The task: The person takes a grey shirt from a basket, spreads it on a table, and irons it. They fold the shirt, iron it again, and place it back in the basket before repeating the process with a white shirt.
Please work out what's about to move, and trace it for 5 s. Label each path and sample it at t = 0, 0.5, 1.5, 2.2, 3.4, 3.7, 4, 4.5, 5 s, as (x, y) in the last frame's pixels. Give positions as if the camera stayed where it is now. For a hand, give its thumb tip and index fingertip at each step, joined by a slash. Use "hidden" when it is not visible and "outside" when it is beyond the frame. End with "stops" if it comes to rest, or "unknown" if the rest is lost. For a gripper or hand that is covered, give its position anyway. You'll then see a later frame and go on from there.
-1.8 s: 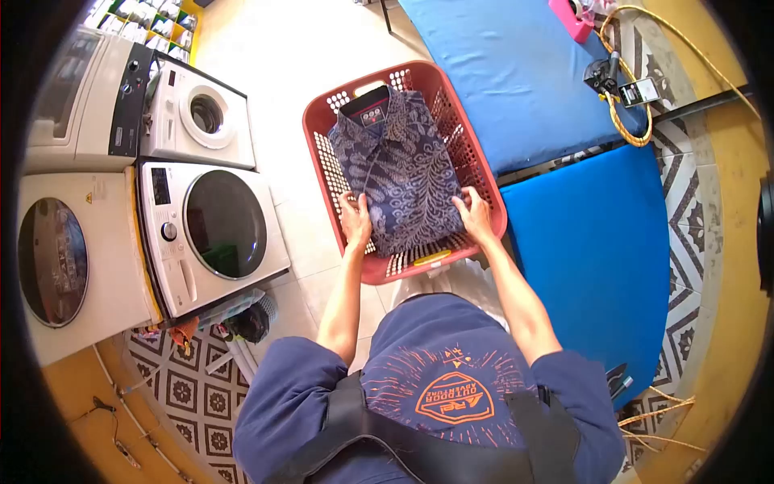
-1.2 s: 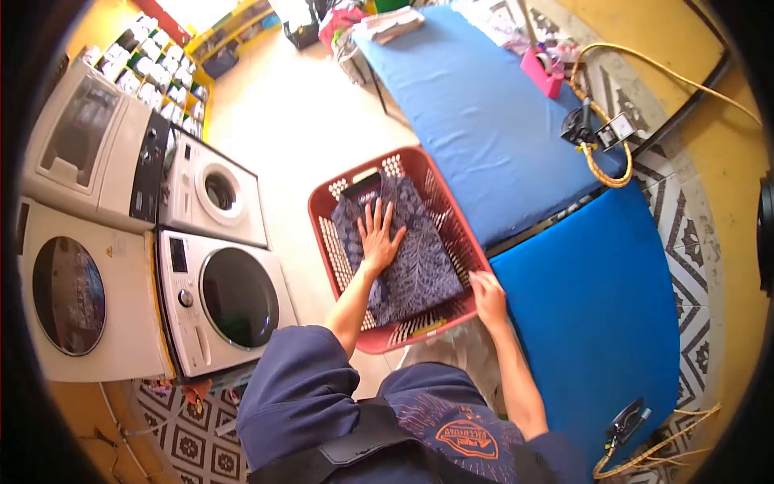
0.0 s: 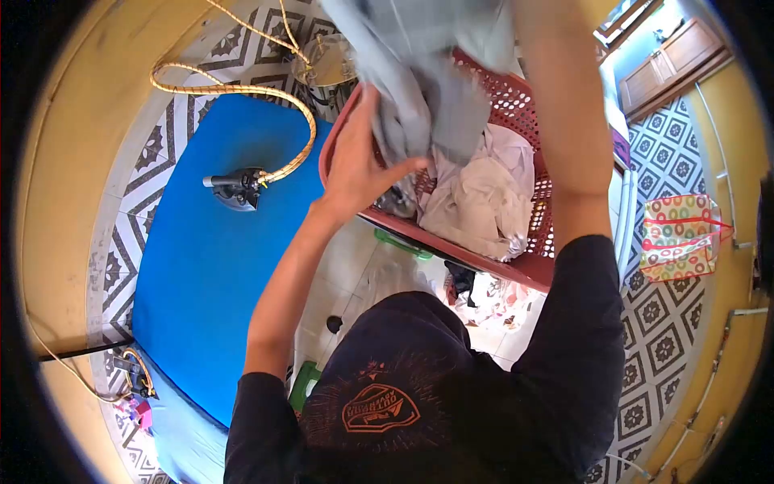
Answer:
grey checked shirt: (302, 168) (106, 209) (198, 315) (198, 353) (177, 331) (148, 354) (218, 419) (218, 318) (252, 302)
black steam iron with yellow hose: (237, 189) (237, 189) (229, 175) (178, 182) hidden hidden (214, 159) stops

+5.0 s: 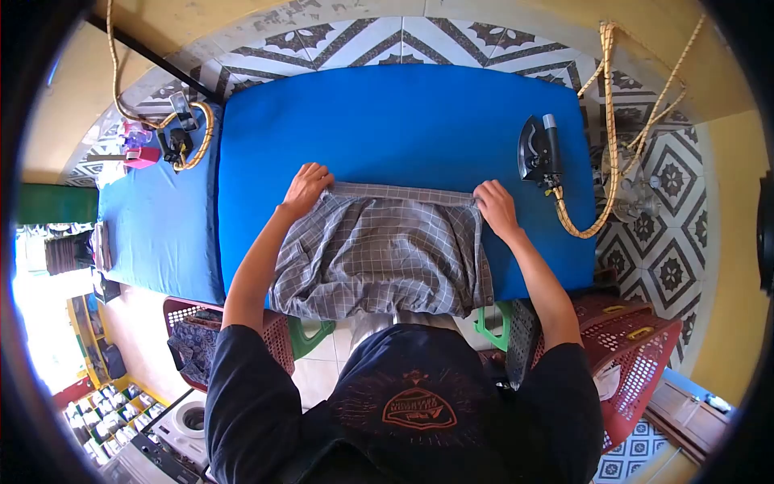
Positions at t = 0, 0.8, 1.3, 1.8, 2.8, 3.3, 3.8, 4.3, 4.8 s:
grey checked shirt: (387, 248) (387, 255) (387, 255) (387, 255) (389, 256) (372, 273) (321, 330) (319, 335) (387, 248)
black steam iron with yellow hose: (538, 151) (535, 145) (520, 148) (434, 194) (532, 195) (543, 199) stops
left hand: (323, 185)/(329, 180) (402, 221)/(405, 191) (392, 214)/(399, 190) (326, 206)/(329, 193) (374, 198)/(364, 190) (447, 381)/(442, 371) (203, 411)/(207, 400) (225, 476)/(215, 468) (316, 232)/(303, 221)
right hand: (478, 198)/(478, 187) (543, 123)/(557, 107) (513, 130)/(526, 133) (414, 197)/(420, 179) (523, 184)/(537, 170) (334, 266)/(330, 258) (405, 372)/(373, 371) (499, 359)/(500, 339) (511, 202)/(503, 199)

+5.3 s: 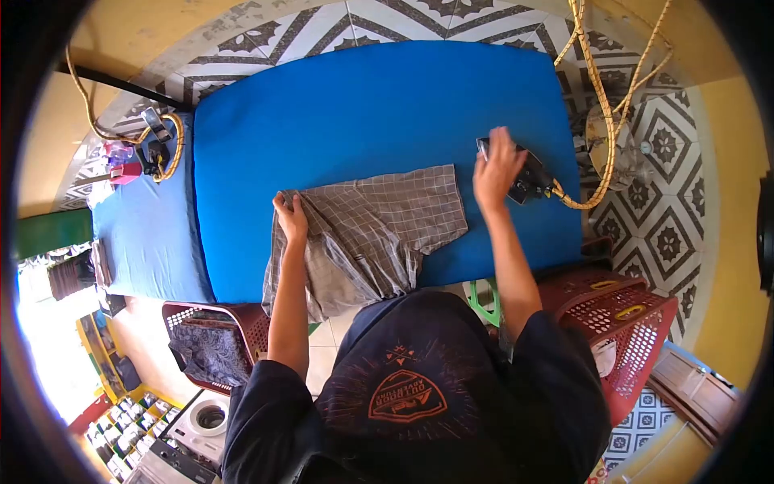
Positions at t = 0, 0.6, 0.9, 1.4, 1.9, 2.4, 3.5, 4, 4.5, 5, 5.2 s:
grey checked shirt: (363, 230) (360, 233) (356, 237) (346, 243) (357, 236) (360, 235) (313, 150) (325, 170) (314, 167) stops
black steam iron with yellow hose: (518, 171) (500, 173) (418, 235) (368, 206) (445, 190) (427, 249) (511, 186) (497, 172) (392, 230) (445, 178) (424, 244)
left hand: (296, 195)/(281, 191) (295, 194)/(280, 192) (298, 196)/(280, 192) (291, 200)/(276, 195) (278, 207)/(268, 194) (280, 209)/(275, 207) (236, 253)/(231, 240) (277, 255)/(265, 249) (262, 243)/(265, 231) (256, 243)/(268, 228) (248, 238)/(259, 225)
right hand: (482, 151)/(495, 131) (489, 170)/(498, 152) (395, 259)/(405, 238) (337, 214)/(351, 193) (429, 172)/(458, 167) (402, 249)/(420, 231) (488, 204)/(486, 198) (489, 159)/(509, 152) (372, 250)/(381, 232) (432, 175)/(449, 160) (397, 257)/(409, 235)

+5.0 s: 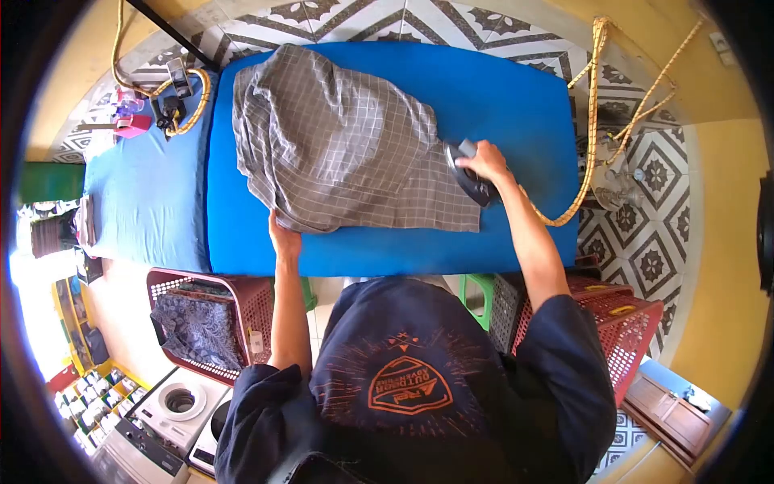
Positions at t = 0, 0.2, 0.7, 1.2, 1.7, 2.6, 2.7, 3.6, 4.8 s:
grey checked shirt: (345, 148) (345, 148) (351, 152) (316, 284) (255, 418) (384, 245) (385, 231) (384, 225) (381, 224)
black steam iron with yellow hose: (470, 172) (446, 230) (522, 171) (530, 169) (530, 169) (530, 169) (530, 169) (514, 171) (494, 177)
left hand: (273, 211)/(287, 198) (266, 204)/(276, 194) (277, 216)/(283, 208) (387, 390)/(385, 369) outside/(204, 483) (303, 210)/(302, 199) (321, 200)/(312, 185) (310, 195)/(302, 187) (297, 200)/(286, 201)
right hand: (461, 167)/(476, 156) (421, 238)/(433, 219) (518, 154)/(533, 137) (256, 320)/(239, 306) (251, 359)/(248, 361) (501, 205)/(492, 190) (496, 172)/(511, 169) (503, 159)/(512, 149) (488, 158)/(507, 154)

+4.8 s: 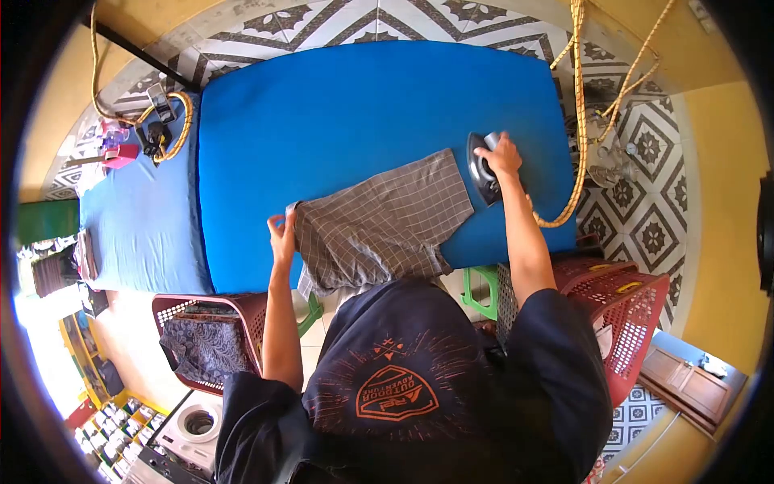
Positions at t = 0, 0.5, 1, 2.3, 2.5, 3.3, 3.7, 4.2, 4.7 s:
grey checked shirt: (377, 226) (252, 127) (336, 137) (317, 156) (317, 156) (317, 156) (326, 152) (343, 123) (283, 60)
black steam iron with yellow hose: (486, 167) (501, 162) (519, 156) (428, 151) (407, 187) (419, 162) (415, 230) (515, 152) (521, 151)
right hand: (477, 149)/(497, 142) (457, 2)/(457, 3) (477, 190)/(478, 178) (409, 149)/(420, 135) (385, 198)/(389, 181) (397, 159)/(415, 145) (390, 236)/(401, 217) (510, 136)/(523, 124) (358, 147)/(386, 84)

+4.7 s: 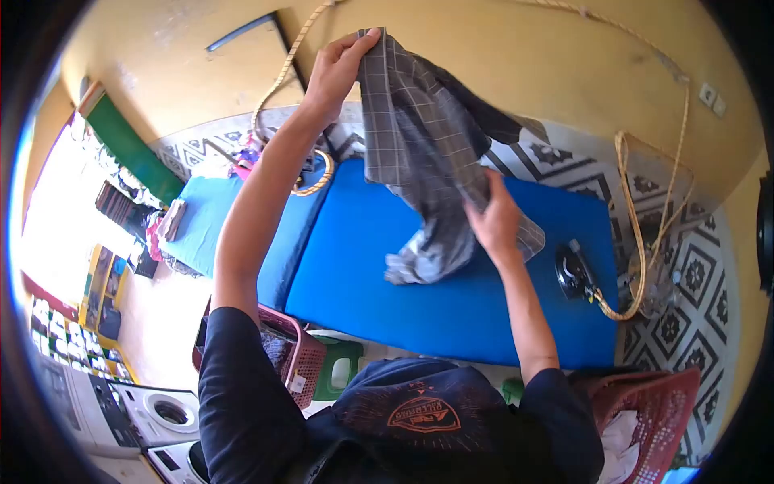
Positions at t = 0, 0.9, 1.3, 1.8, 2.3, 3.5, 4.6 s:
grey checked shirt: (433, 151) (230, 253) (423, 274) (440, 279) (424, 302) (423, 290) (410, 275)
left hand: (375, 34)/(383, 51) (168, 95)/(176, 77) (466, 173)/(472, 174) (422, 207)/(419, 199) (308, 247)/(304, 259) (409, 299)/(402, 289) (323, 220)/(319, 224)
right hand: (465, 199)/(484, 169) (260, 336)/(261, 314) (466, 353)/(474, 338) (522, 352)/(531, 347) (528, 344)/(534, 346) (481, 260)/(493, 267) (501, 243)/(508, 247)

